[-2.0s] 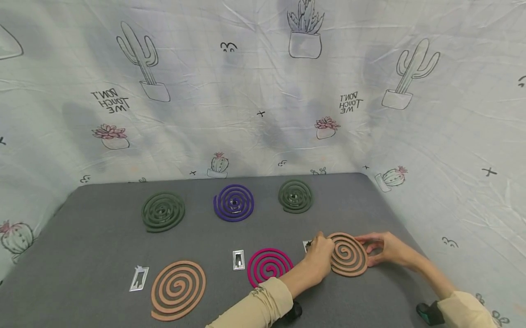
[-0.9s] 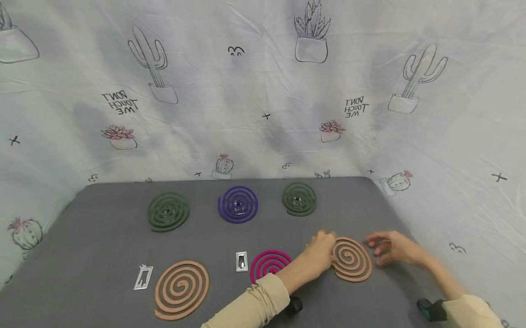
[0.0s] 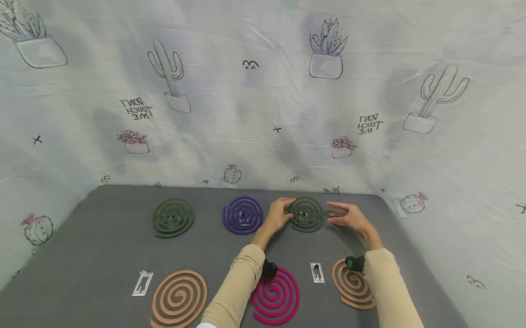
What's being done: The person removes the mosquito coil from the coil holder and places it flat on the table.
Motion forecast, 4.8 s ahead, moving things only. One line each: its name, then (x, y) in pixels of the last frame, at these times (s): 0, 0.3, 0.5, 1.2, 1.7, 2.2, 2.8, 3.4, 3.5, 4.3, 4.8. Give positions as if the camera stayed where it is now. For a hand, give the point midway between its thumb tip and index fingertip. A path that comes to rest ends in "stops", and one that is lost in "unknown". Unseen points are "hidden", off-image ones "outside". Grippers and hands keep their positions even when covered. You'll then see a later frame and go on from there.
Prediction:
green mosquito coil: (306, 214) (306, 214) (305, 212) (305, 212) (306, 213) (306, 216) (306, 215) (309, 210) (310, 209) (323, 211) (333, 212)
left hand: (292, 208) (292, 209) (291, 211) (291, 211) (291, 211) (292, 215) (291, 214) (294, 208) (295, 208) (308, 210) (318, 212)
right hand: (327, 213) (320, 212) (318, 210) (318, 211) (319, 213) (321, 216) (320, 216) (323, 210) (324, 209) (337, 213) (348, 214)

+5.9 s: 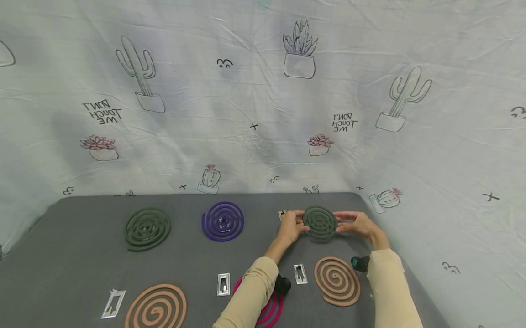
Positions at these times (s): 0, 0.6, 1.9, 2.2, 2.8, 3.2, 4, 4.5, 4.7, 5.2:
green mosquito coil: (319, 222) (318, 227) (320, 230) (320, 231) (319, 236) stops
left hand: (305, 221) (305, 227) (306, 229) (306, 229) (306, 223) (298, 218) (234, 216) (203, 218) stops
right hand: (334, 224) (333, 229) (333, 232) (333, 232) (337, 225) (335, 221) (286, 229) (246, 228) (243, 227) (242, 231)

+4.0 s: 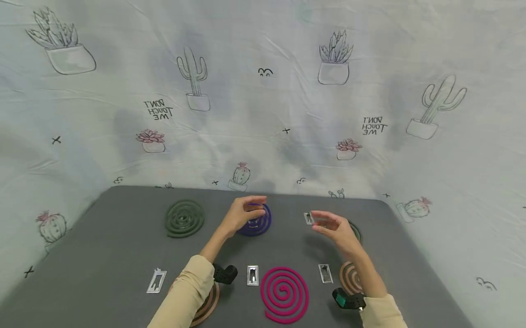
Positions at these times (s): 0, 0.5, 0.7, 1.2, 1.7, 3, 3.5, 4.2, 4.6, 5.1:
purple mosquito coil: (255, 220) (255, 220) (255, 220) (251, 219) (251, 218) (257, 215) (257, 214) (263, 212) (266, 215) (273, 218)
left hand: (263, 207) (234, 208) (233, 209) (235, 211) (235, 208) (237, 207) (238, 207) (246, 209) (249, 214) (255, 216)
right hand: (312, 223) (274, 220) (270, 220) (268, 224) (265, 220) (269, 217) (272, 215) (275, 213) (279, 216) (286, 219)

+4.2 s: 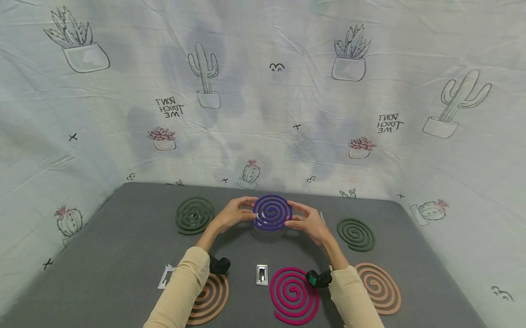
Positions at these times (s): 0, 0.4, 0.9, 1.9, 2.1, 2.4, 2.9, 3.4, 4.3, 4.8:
purple mosquito coil: (272, 212) (275, 216) (282, 219) (292, 222) (293, 223) (293, 225) (292, 227) (292, 229) stops
left hand: (255, 209) (258, 215) (264, 217) (275, 222) (276, 222) (275, 225) (275, 225) (275, 226) stops
right hand: (284, 214) (288, 218) (295, 221) (306, 225) (307, 226) (309, 227) (307, 229) (306, 231) stops

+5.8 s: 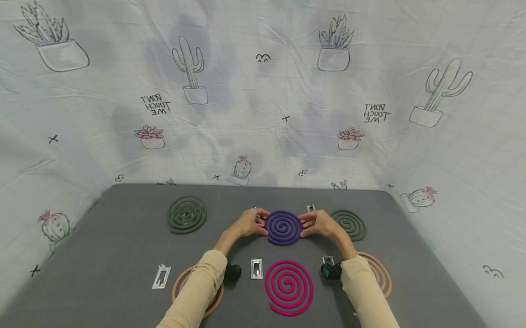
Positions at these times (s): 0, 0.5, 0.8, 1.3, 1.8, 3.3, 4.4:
left hand: (265, 226) (266, 226) (267, 226) (267, 226) (267, 226) (252, 211) (162, 209)
right hand: (297, 229) (298, 229) (298, 229) (298, 229) (299, 229) (295, 218) (217, 210)

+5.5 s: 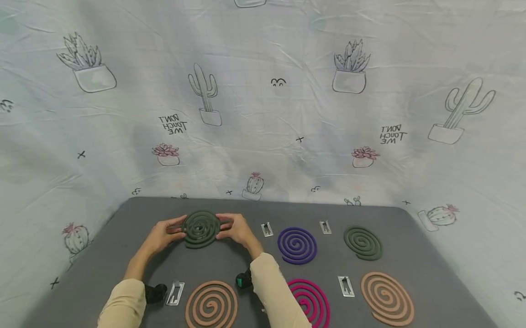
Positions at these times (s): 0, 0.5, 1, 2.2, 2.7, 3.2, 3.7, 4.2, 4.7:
green mosquito coil: (201, 229) (200, 229) (200, 230) (209, 228) (214, 228) (220, 228) (224, 228) (227, 230) (231, 233)
left hand: (181, 228) (181, 230) (181, 229) (189, 228) (193, 229) (199, 229) (205, 229) (210, 228) (213, 231)
right hand: (212, 228) (212, 228) (212, 228) (221, 227) (226, 228) (232, 228) (238, 228) (243, 229) (245, 232)

